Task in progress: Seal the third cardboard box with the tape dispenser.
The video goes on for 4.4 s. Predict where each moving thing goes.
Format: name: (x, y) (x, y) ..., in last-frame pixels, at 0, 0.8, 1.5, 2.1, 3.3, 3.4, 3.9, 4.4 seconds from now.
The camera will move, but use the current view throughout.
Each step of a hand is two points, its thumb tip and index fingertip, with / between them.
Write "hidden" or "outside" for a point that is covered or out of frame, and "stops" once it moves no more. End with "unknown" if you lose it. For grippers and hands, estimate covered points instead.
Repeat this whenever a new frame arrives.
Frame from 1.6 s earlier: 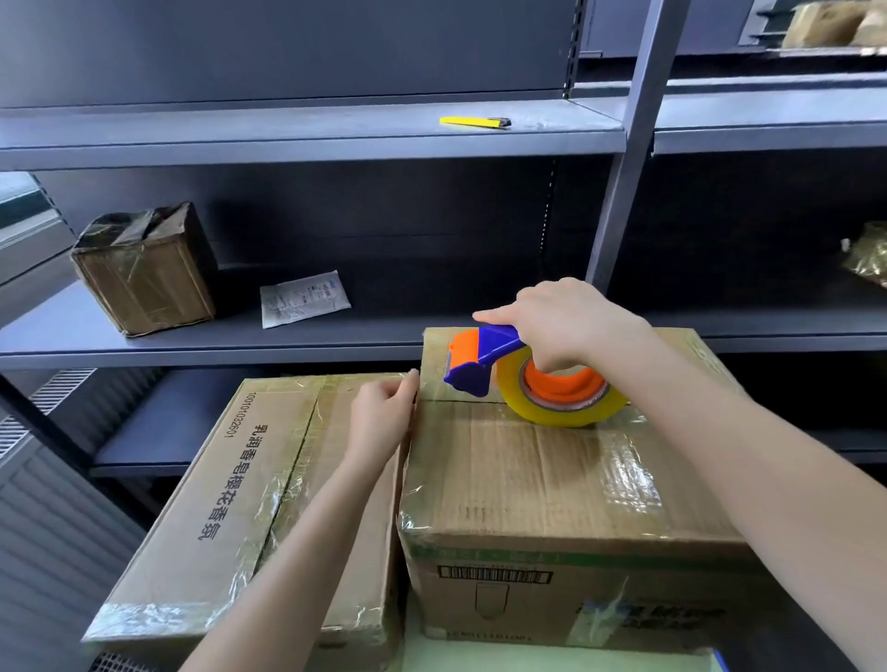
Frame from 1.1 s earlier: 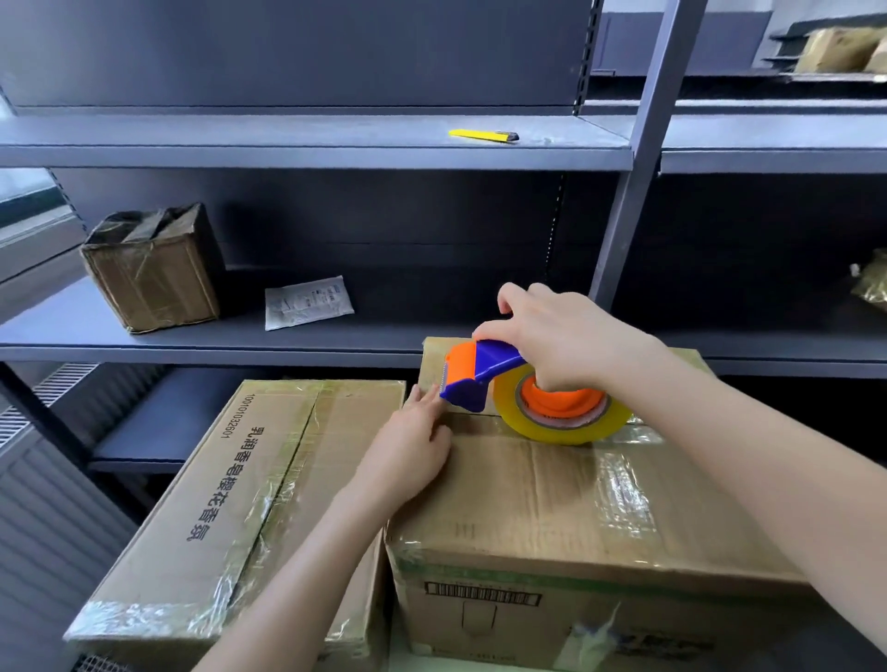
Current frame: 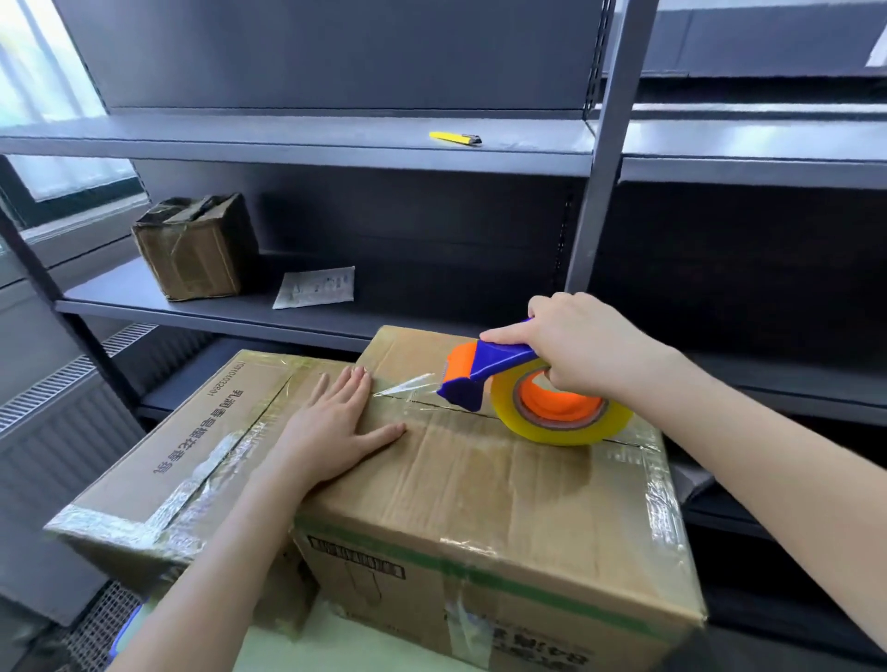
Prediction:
blue and orange tape dispenser with yellow tape roll: (541, 389) (559, 403) (615, 418) (686, 421) (718, 447) (770, 459) (784, 472) (794, 475)
left hand: (404, 425)/(371, 360) (478, 454)/(446, 373) (553, 478)/(510, 391) (553, 479)/(501, 390) (634, 500)/(562, 389) (635, 501)/(562, 391) (687, 509)/(633, 400) (666, 493)/(630, 397)
right hand: (523, 348)/(465, 313) (540, 355)/(473, 323) (577, 371)/(520, 334) (666, 366)/(583, 334) (703, 397)/(636, 350) (758, 410)/(680, 361) (765, 426)/(704, 367) (774, 448)/(723, 377)

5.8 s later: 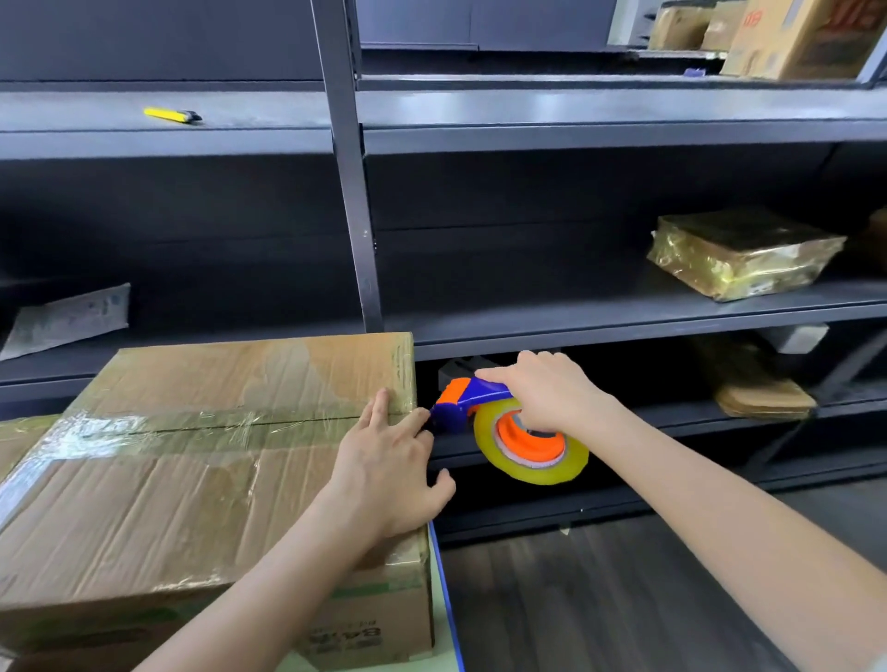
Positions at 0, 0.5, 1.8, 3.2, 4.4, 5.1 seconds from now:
blue and orange tape dispenser with yellow tape roll: (516, 428) (434, 331) (317, 393) (317, 393) (277, 369) (267, 361)
large cardboard box with green stripe: (229, 499) (229, 499) (229, 499) (318, 509) (290, 528) (290, 528)
left hand: (457, 461)/(427, 434) (345, 430)/(345, 385) (71, 459)/(99, 413) (96, 550)/(150, 480) (228, 428)/(216, 402) (166, 379)/(180, 400)
right hand: (513, 394)/(468, 355) (437, 353)/(428, 276) (88, 514)/(118, 443) outside/(162, 512) (334, 378)/(302, 334) (253, 380)/(233, 353)

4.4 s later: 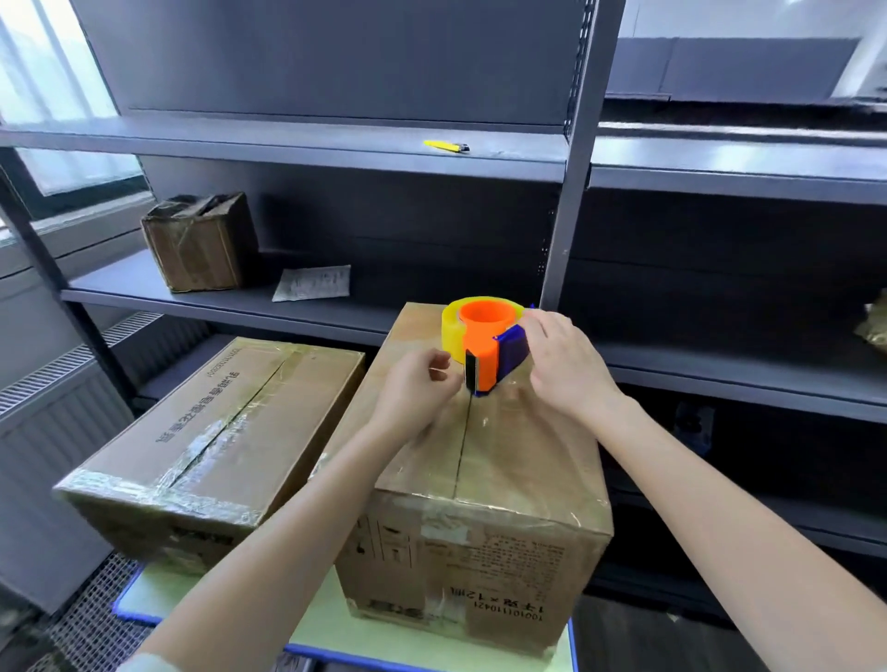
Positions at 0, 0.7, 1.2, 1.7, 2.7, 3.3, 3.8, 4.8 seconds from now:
blue and orange tape dispenser with yellow tape roll: (486, 339) (483, 331) (488, 361) (480, 372) (577, 508) (560, 511) (561, 513) (556, 487)
left hand: (462, 368)/(450, 350) (442, 320)/(450, 335) (408, 307)/(412, 326) (405, 311)/(401, 338) (276, 440)/(277, 466) (299, 440)/(300, 475) (311, 456)/(304, 492) (395, 508)/(387, 460)
right hand: (539, 353)/(521, 314) (484, 338)/(471, 317) (455, 298)/(463, 274) (464, 379)/(447, 304) (549, 520)/(506, 442) (524, 521)/(485, 445) (523, 521)/(484, 444) (527, 479)/(431, 408)

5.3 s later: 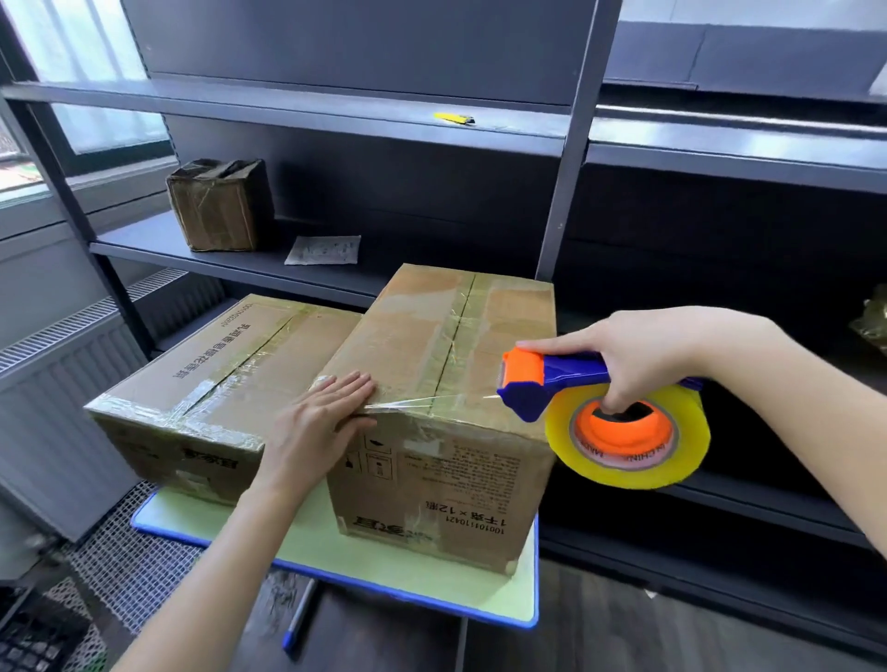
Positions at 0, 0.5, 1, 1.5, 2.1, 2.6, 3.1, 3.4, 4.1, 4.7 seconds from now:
blue and orange tape dispenser with yellow tape roll: (613, 417) (636, 420) (616, 438) (660, 484) (667, 480) (643, 483) (628, 489) (633, 517) (551, 352) (448, 330)
large cardboard box with green stripe: (443, 409) (443, 409) (428, 402) (437, 403) (437, 403) (419, 388) stops
left hand: (373, 427)/(370, 381) (467, 440)/(448, 399) (405, 416)/(402, 391) (415, 427)/(407, 393) (538, 455)/(534, 421) (490, 440)/(490, 410) (494, 446)/(493, 414) (501, 455)/(493, 411) (508, 442)/(495, 429) (376, 426)/(378, 386)
right hand: (592, 409)/(505, 339) (581, 421)/(521, 351) (570, 429)/(517, 360) (611, 480)/(558, 404) (622, 475)/(570, 396) (605, 477)/(550, 394) (579, 477)/(523, 418) (584, 501)/(539, 444) (528, 343)/(526, 262) (417, 344)/(404, 295)

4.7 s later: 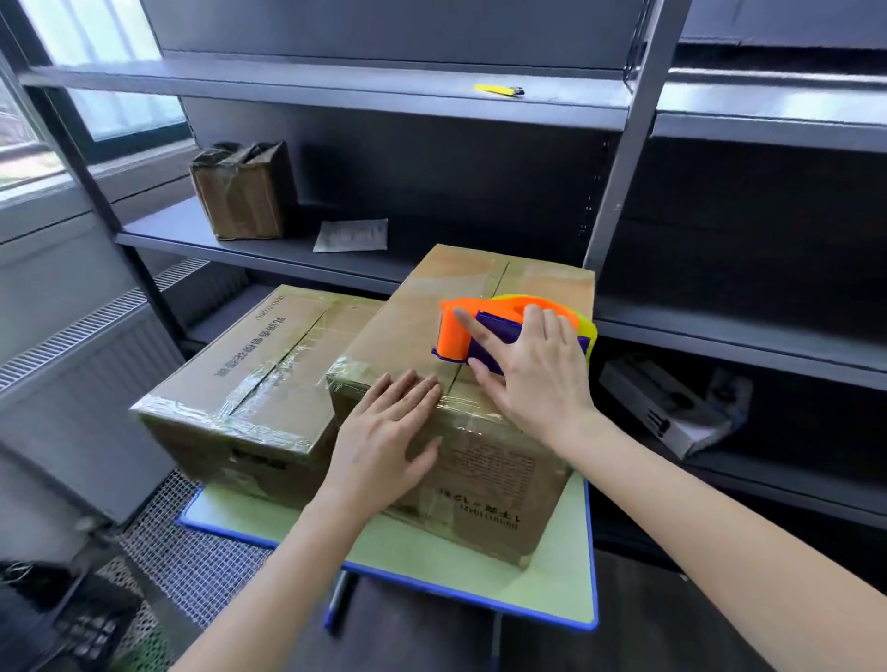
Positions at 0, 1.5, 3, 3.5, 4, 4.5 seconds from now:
blue and orange tape dispenser with yellow tape roll: (513, 333) (568, 346) stops
left hand: (437, 436)/(435, 391) (381, 417)/(364, 436) (530, 430)/(536, 407) (608, 441)/(608, 421) (630, 441)/(621, 421) (641, 445)/(616, 422)
right hand: (479, 348)/(466, 295) (377, 413)/(356, 384) (606, 431)/(566, 406) (654, 432)/(607, 405) (636, 449)/(608, 397) (623, 436)/(604, 413)

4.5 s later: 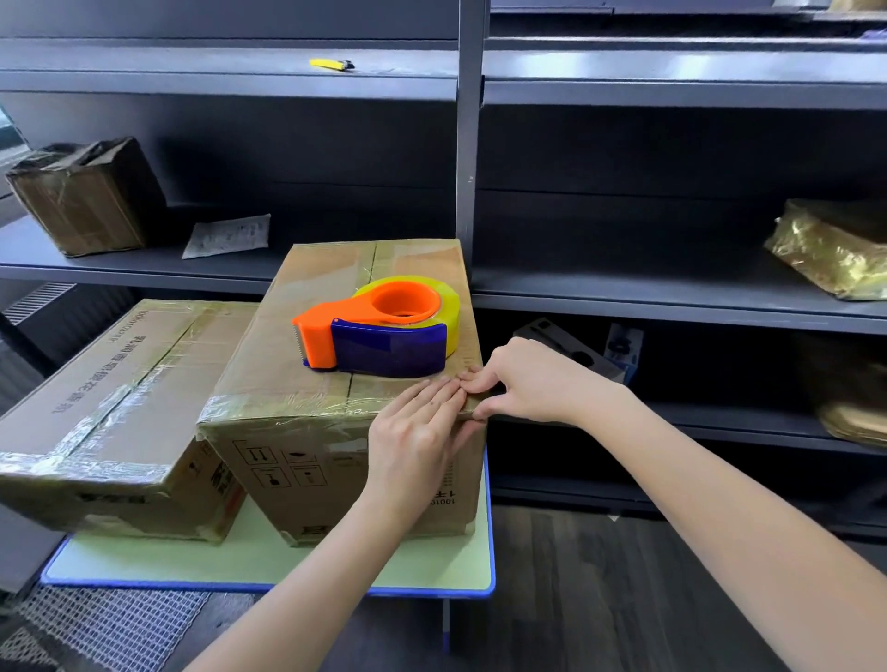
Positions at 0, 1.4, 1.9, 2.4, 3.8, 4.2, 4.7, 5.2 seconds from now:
large cardboard box with green stripe: (353, 388) (369, 397) (367, 411) (364, 408) (402, 434) (409, 437) (413, 429) (355, 425)
left hand: (481, 414)/(461, 395) (243, 412)/(251, 377) (201, 431)/(226, 388) (298, 448)/(312, 382) (274, 425)/(267, 390) (205, 395)/(272, 339) (235, 405)/(275, 343) (272, 455)/(278, 369)
right hand: (464, 408)/(452, 388) (302, 423)/(293, 410) (227, 461)/(295, 434) (331, 483)/(338, 428) (484, 393)/(478, 382) (326, 434)/(364, 387) (152, 512)/(258, 441) (317, 518)/(312, 435)

